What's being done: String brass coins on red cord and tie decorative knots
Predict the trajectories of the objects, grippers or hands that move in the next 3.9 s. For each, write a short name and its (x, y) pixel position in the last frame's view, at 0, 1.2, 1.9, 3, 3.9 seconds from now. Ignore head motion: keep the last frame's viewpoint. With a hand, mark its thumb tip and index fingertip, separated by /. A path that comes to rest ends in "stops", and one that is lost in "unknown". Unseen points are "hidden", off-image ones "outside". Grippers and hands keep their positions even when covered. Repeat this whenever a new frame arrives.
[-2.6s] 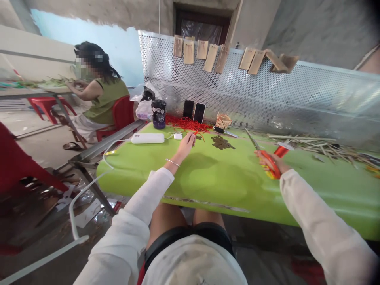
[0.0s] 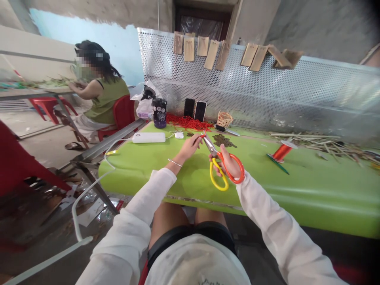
scissors with red and yellow handles: (218, 159) (228, 159) (225, 162) (228, 162) (242, 162)
right hand: (221, 144)/(210, 157) (218, 156)/(220, 154) (215, 160)/(219, 161) (218, 157)/(223, 162) (213, 149)/(213, 146)

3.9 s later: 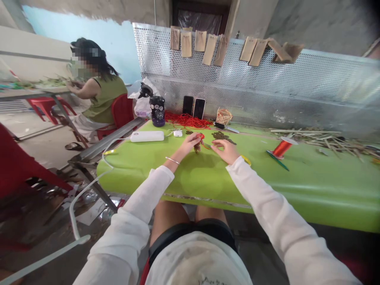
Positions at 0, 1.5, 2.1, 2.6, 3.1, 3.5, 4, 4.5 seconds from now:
left hand: (203, 138)/(203, 139) (204, 139)/(202, 141) (204, 144)/(202, 141) stops
right hand: (211, 147)/(211, 144) (203, 142)/(203, 144) (205, 141)/(204, 143) (205, 140)/(204, 143) (207, 140)/(205, 139) (205, 143)/(204, 143) stops

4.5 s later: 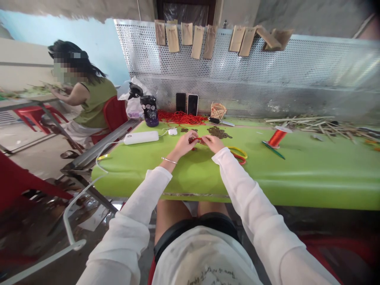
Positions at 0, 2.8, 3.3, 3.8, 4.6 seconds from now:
white spool of red cord: (277, 137) (277, 137) (277, 137) (265, 125) (220, 147)
brass coin charm knotted with red cord: (197, 140) hidden hidden (189, 108) (194, 103)
right hand: (201, 137)/(200, 141) (222, 109)/(222, 107) unknown

